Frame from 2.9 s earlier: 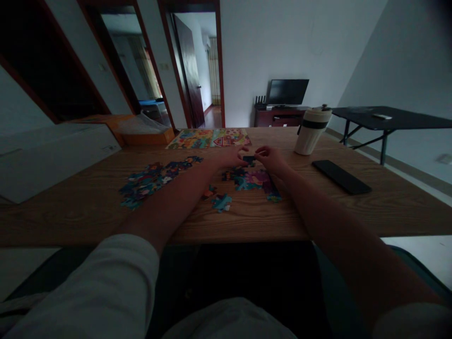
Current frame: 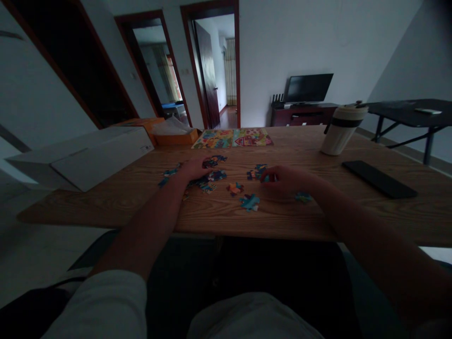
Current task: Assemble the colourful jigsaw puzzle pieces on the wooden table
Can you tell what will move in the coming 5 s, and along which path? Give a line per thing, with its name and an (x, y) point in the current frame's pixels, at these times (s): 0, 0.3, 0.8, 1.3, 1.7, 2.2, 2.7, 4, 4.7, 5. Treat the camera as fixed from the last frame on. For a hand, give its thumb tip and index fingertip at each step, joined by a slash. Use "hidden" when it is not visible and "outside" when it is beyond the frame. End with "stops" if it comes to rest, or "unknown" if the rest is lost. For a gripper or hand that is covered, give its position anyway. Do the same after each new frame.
dark patterned jigsaw piece: hidden hidden (212, 163) (218, 160) (268, 158) (271, 153) (277, 156) hidden hidden hidden
left hand: (215, 170)/(211, 158) (216, 169)/(210, 158) (219, 168)/(214, 160) (222, 166)/(224, 162) (266, 165)/(271, 158) (267, 159)/(266, 148) (271, 161)/(271, 162) unknown
right hand: (263, 186)/(261, 185) (268, 172)/(270, 172) (274, 165)/(275, 167) (272, 164)/(272, 166) (268, 164)/(268, 163) (274, 155)/(275, 155) (278, 151)/(273, 150) (284, 160)/(281, 154) (282, 162)/(279, 158) (281, 163)/(278, 160)

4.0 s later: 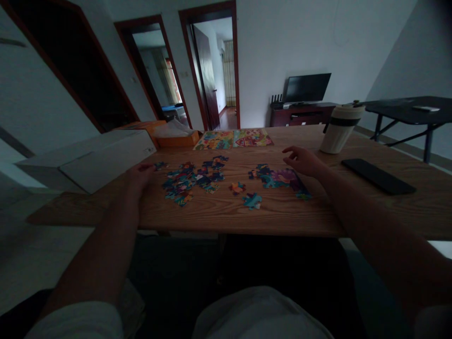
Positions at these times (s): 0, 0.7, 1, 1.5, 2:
dark navy jigsaw piece: (204, 181) (204, 181) (204, 181) (202, 181) (235, 168)
right hand: (285, 160)/(282, 154) (282, 162)/(279, 158) (281, 163)/(278, 159) (281, 163)/(278, 160) (270, 159)/(264, 158)

